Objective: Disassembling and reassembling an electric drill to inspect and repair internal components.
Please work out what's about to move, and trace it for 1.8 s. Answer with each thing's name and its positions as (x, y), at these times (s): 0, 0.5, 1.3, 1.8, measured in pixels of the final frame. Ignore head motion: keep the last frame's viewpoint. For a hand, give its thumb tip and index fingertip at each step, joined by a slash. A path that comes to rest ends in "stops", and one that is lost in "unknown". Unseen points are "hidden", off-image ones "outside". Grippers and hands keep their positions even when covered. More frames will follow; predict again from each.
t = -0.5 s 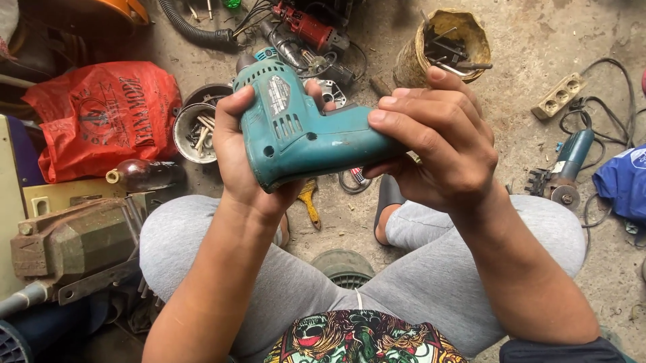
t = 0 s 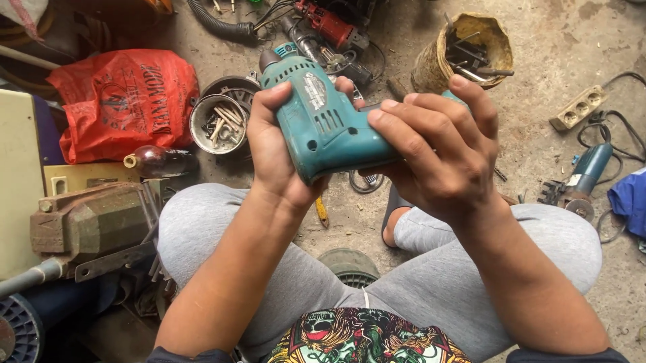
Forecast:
teal electric drill: (333, 123) (338, 120) (332, 129) (330, 140)
left hand: (280, 91)/(324, 71) (291, 96)/(333, 80) (286, 113)/(332, 66) (300, 151)/(295, 61)
right hand: (350, 148)/(370, 116) (337, 157)/(336, 122) (494, 85)/(520, 18) (480, 94)/(425, 103)

